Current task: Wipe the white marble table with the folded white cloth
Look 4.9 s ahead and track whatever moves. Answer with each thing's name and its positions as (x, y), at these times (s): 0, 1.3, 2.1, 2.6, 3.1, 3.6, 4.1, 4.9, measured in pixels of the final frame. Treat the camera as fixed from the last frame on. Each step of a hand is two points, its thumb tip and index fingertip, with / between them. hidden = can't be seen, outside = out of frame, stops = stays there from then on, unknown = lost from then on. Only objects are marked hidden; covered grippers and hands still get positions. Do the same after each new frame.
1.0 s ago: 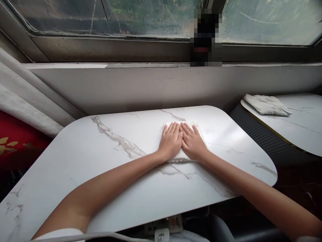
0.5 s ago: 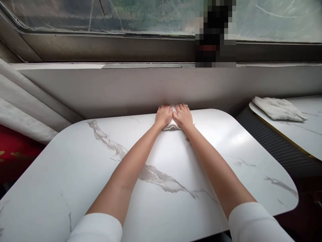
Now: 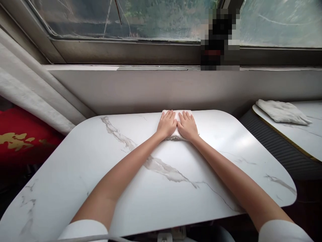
folded white cloth: (177, 126) (150, 124) (147, 149) (127, 213) (126, 140) (123, 123) (90, 172) (81, 153)
left hand: (175, 119)/(175, 113) (147, 118)/(149, 112) (142, 142)/(144, 132) (121, 196)/(128, 171) (121, 133)/(124, 124) (118, 117)/(121, 111) (84, 163)/(93, 147) (75, 144)/(84, 133)
right hand: (178, 121)/(179, 113) (149, 120)/(149, 111) (144, 146)/(145, 133) (128, 215)/(123, 179) (124, 138)/(125, 125) (118, 120)/(121, 110) (79, 174)/(87, 152) (70, 146)/(80, 132)

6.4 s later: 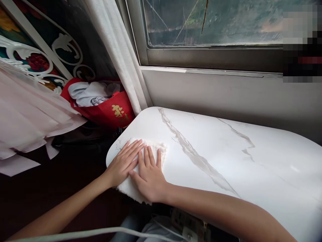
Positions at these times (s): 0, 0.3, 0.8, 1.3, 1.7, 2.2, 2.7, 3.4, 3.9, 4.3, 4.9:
folded white cloth: (141, 169) (148, 155) (172, 117) (173, 121) (173, 152) (180, 181) (196, 126) (202, 122) (221, 180) (227, 194) (232, 129)
left hand: (138, 158)/(146, 145) (148, 145)/(153, 135) (169, 112)/(172, 107) (171, 116)/(173, 110) (171, 144)/(174, 134) (178, 171)/(183, 154) (195, 120)/(196, 115) (203, 116)/(203, 112) (223, 174)/(227, 153) (228, 188)/(230, 165) (232, 123)/(231, 117)
right hand: (129, 170)/(139, 150) (144, 148)/(148, 137) (170, 112)/(172, 107) (172, 117)/(173, 111) (171, 152)/(172, 137) (179, 179)/(179, 155) (197, 123)/(197, 115) (205, 119)/(204, 112) (219, 178)/(221, 155) (231, 191)/(237, 167) (235, 126)/(233, 118)

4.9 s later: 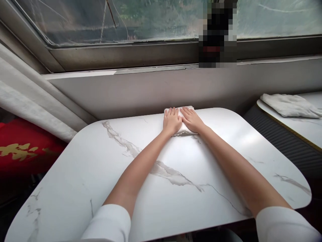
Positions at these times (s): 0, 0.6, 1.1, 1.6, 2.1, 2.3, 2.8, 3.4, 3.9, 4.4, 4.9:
folded white cloth: (181, 121) (196, 136) (234, 188) (215, 134) (222, 116) (229, 122) (268, 172) (237, 164) (205, 120) (208, 126) (217, 184)
left hand: (179, 116)/(177, 109) (195, 128)/(191, 120) (238, 183)/(226, 159) (214, 128)/(208, 119) (223, 112)/(217, 105) (231, 118)/(224, 110) (275, 170)/(261, 149) (240, 158)/(231, 141) (204, 115)/(201, 108) (207, 121)/(203, 113) (218, 178)/(214, 158)
right hand: (182, 117)/(180, 110) (198, 132)/(195, 122) (236, 185)/(234, 164) (215, 128)/(208, 119) (223, 112)/(218, 106) (230, 117)/(224, 110) (273, 169)/(265, 149) (239, 157)/(231, 140) (207, 115)/(203, 108) (210, 122)/(205, 113) (218, 179)/(215, 156)

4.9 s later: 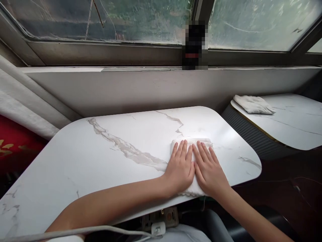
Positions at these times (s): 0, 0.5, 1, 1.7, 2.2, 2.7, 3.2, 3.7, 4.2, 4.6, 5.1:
folded white cloth: (194, 167) (177, 156) (165, 117) (167, 148) (153, 195) (138, 132) (139, 121) (133, 164) (117, 202) (111, 140) (112, 127)
left hand: (194, 162)/(193, 146) (175, 149)/(174, 136) (162, 112)/(162, 106) (166, 141)/(166, 130) (152, 190)/(155, 166) (135, 124)/(136, 118) (135, 115)/(135, 110) (129, 156)/(132, 143) (115, 188)/(118, 165) (107, 134)/(110, 125) (108, 122)/(110, 115)
right hand: (195, 162)/(193, 144) (177, 150)/(175, 137) (166, 112)/(164, 107) (168, 143)/(166, 130) (155, 193)/(149, 167) (137, 127)/(137, 118) (137, 118)/(136, 110) (130, 161)/(131, 143) (113, 198)/(113, 170) (108, 137)/(110, 124) (109, 124)/(110, 115)

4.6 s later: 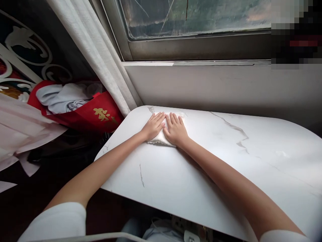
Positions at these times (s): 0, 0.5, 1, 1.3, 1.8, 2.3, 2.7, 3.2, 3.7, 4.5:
folded white cloth: (165, 130) (166, 118) (143, 163) (129, 180) (139, 126) (143, 118) (127, 138) (119, 171) (148, 124) (158, 123)
left hand: (164, 123)/(166, 115) (164, 113)/(166, 106) (140, 151)/(148, 140) (124, 167)/(133, 151) (138, 119)/(142, 114) (141, 110)/(144, 106) (127, 130)/(132, 122) (116, 160)/(122, 146) (146, 114)/(149, 110) (156, 116)/(159, 111)
right hand: (165, 127)/(167, 115) (165, 115)/(167, 106) (138, 164)/(142, 143) (119, 185)/(127, 156) (138, 121)/(142, 113) (140, 114)/(144, 106) (125, 135)/(130, 123) (112, 171)/(117, 149) (146, 119)/(149, 110) (156, 121)/(160, 110)

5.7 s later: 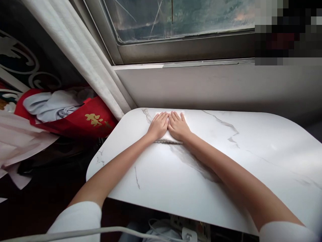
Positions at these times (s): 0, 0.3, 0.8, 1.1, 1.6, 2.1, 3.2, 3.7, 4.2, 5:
folded white cloth: (169, 128) (177, 117) (182, 129) (195, 173) (201, 169) (205, 120) (240, 188) (227, 124) (234, 129) (293, 210)
left hand: (167, 120)/(169, 114) (177, 109)/(177, 105) (181, 121)/(180, 115) (196, 164)/(195, 147) (206, 161)/(202, 145) (207, 111)/(205, 107) (241, 178)/(239, 158) (228, 119)/(226, 110) (234, 123)/(232, 114) (299, 205)/(290, 176)
right hand: (169, 123)/(169, 114) (178, 112)/(178, 105) (182, 125)/(181, 115) (194, 169)/(192, 148) (200, 163)/(200, 143) (206, 114)/(206, 107) (240, 180)/(242, 157) (231, 119)/(227, 111) (238, 124)/(234, 115) (297, 201)/(295, 174)

